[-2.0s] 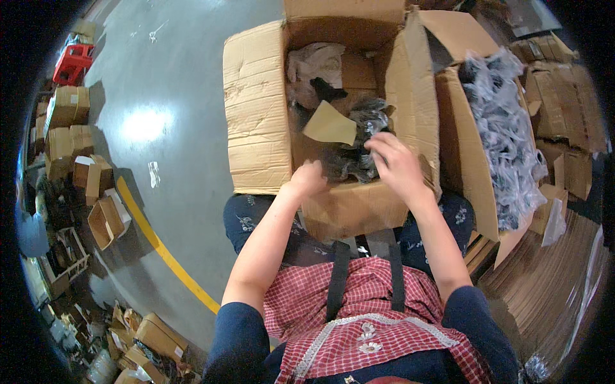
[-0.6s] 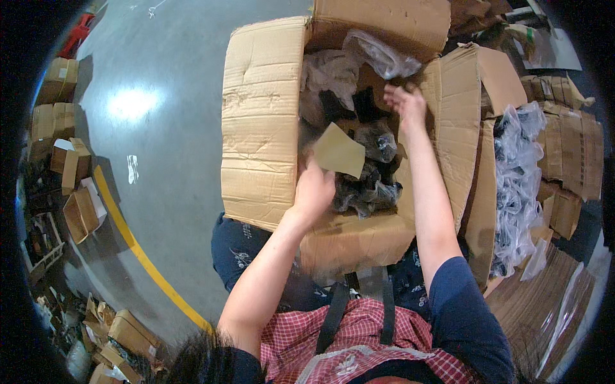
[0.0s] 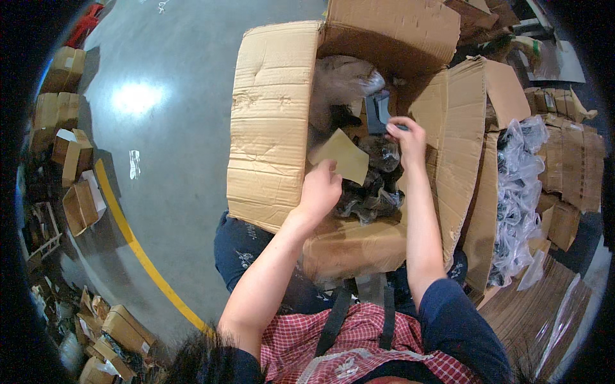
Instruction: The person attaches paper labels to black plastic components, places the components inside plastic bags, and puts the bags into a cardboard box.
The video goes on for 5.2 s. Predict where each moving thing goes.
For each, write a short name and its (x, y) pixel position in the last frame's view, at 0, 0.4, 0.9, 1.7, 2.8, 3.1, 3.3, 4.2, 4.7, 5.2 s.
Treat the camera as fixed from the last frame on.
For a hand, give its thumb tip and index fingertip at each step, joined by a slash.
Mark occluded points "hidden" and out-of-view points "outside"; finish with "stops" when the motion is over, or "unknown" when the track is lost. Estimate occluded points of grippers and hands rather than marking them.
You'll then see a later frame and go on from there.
stack of black plastic corner pieces: (378, 112) (379, 174) (364, 177) (389, 178) (385, 181) (385, 186) (380, 189) (311, 122) (370, 231) (336, 302)
yellow-backed sheet of labels: (342, 156) (342, 156) (342, 156) (342, 156) (342, 156) (342, 156) (342, 156) (364, 226) (377, 273) (384, 290)
left hand: (340, 174)/(332, 160) (373, 187)/(379, 200) (363, 210)/(361, 204) (381, 208)/(386, 205) (370, 198)/(372, 201) (375, 212)/(373, 215) (376, 217)/(374, 220) (326, 148)/(330, 145) (357, 265)/(367, 251) (357, 317)/(362, 312)
right hand: (393, 126)/(390, 122) (401, 184)/(382, 168) (381, 176)/(373, 161) (405, 204)/(408, 163) (408, 189)/(401, 156) (400, 180)/(392, 154) (391, 179)/(382, 157) (342, 143)/(341, 133) (406, 249)/(399, 252) (413, 314)/(412, 272)

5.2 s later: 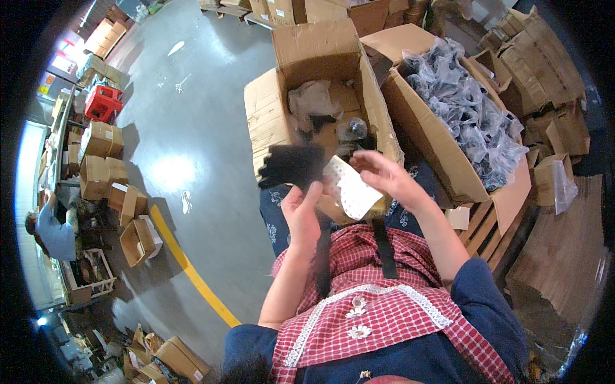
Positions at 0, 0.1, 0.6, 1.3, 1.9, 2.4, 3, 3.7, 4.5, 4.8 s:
stack of black plastic corner pieces: (293, 166) (289, 174) (326, 186) (346, 195) (354, 201) (372, 212) (380, 216) (378, 220) (373, 213) (372, 216)
yellow-backed sheet of labels: (352, 187) (348, 189) (377, 217) (378, 235) (387, 249) (393, 263) (398, 269) (396, 270) (396, 255) (394, 256)
left hand: (317, 185)/(321, 184) (318, 188)/(321, 186) (345, 216)/(349, 206) (363, 226)/(366, 217) (370, 227)/(371, 223) (383, 241)/(376, 239) (383, 238)/(383, 240) (381, 241)/(378, 244) (379, 238)/(376, 235) (379, 238)/(377, 238)
right hand: (363, 178)/(355, 157) (366, 191)/(361, 170) (383, 210)/(375, 194) (395, 219)/(391, 208) (397, 231)/(395, 221) (404, 209)/(410, 201) (406, 209)/(410, 205) (412, 200)/(418, 193) (411, 237)/(409, 229) (410, 242)/(407, 231)

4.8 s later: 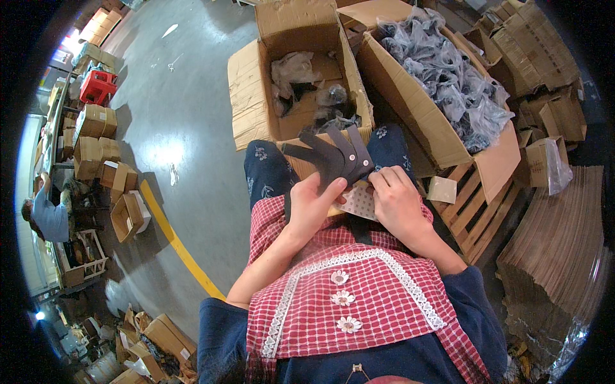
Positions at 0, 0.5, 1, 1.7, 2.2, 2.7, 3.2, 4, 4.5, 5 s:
stack of black plastic corner pieces: (334, 159) (337, 160) (338, 165) (347, 174) (346, 176) (334, 161) (284, 137) (356, 167) (351, 198) (357, 175)
yellow-backed sheet of labels: (358, 202) (360, 204) (366, 208) (372, 212) (372, 213) (359, 197) (348, 83) (340, 116) stops
left hand: (342, 182)/(341, 184) (345, 182)/(341, 190) (355, 191)/(339, 194) (363, 199)/(349, 195) (361, 202)/(348, 198) (343, 179)/(343, 185) (302, 160)/(302, 161) (320, 167)/(335, 173) (328, 183)/(341, 180) (332, 170)/(342, 159)
right hand: (378, 191)/(374, 179) (375, 200)/(373, 188) (363, 179)/(366, 174) (357, 178)/(351, 170) (354, 173)/(346, 156) (364, 157)/(376, 152) (351, 124)/(349, 113) (380, 175)/(356, 149) (368, 203)/(356, 177) (380, 183)/(371, 178)

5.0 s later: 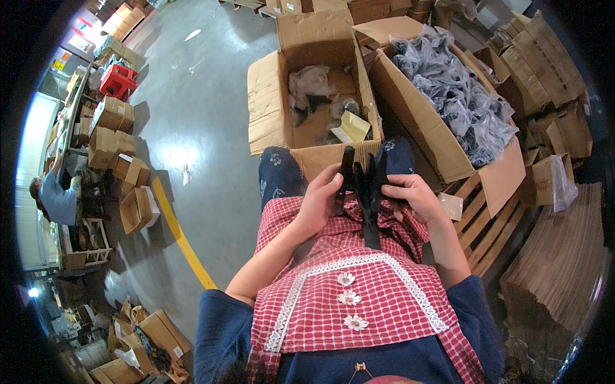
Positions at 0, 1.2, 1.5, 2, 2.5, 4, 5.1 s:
stack of black plastic corner pieces: (363, 180) (359, 188) (356, 198) (350, 191) (342, 185) (377, 168) (401, 162)
clear plastic bag: (310, 82) (310, 82) (310, 82) (310, 82) (310, 82) (310, 82) (322, 35)
left hand: (340, 174)/(351, 166) (345, 186)/(352, 177) (346, 184)/(361, 183) (341, 174)/(357, 179) (341, 171)/(352, 176) (331, 146)/(338, 146) (310, 57)/(310, 51)
right hand: (385, 190)/(377, 185) (386, 188)/(377, 175) (368, 183)/(353, 169) (373, 182)/(369, 172) (352, 238)/(332, 225) (392, 168)/(387, 161) (410, 164)/(409, 161)

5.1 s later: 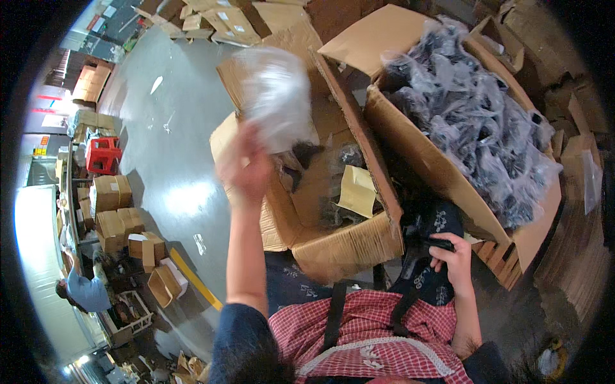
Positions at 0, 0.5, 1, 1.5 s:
stack of black plastic corner pieces: (423, 244) (442, 235) (469, 326) (443, 332)
clear plastic bag: (276, 98) (380, 269) (416, 336) (418, 376)
left hand: (272, 144)/(268, 133) (338, 241)/(329, 233) (407, 299)/(400, 294) (390, 313)/(391, 306)
right hand: (434, 249)/(433, 239) (458, 252)/(458, 238) (479, 335)/(497, 322) (456, 336)/(468, 335)

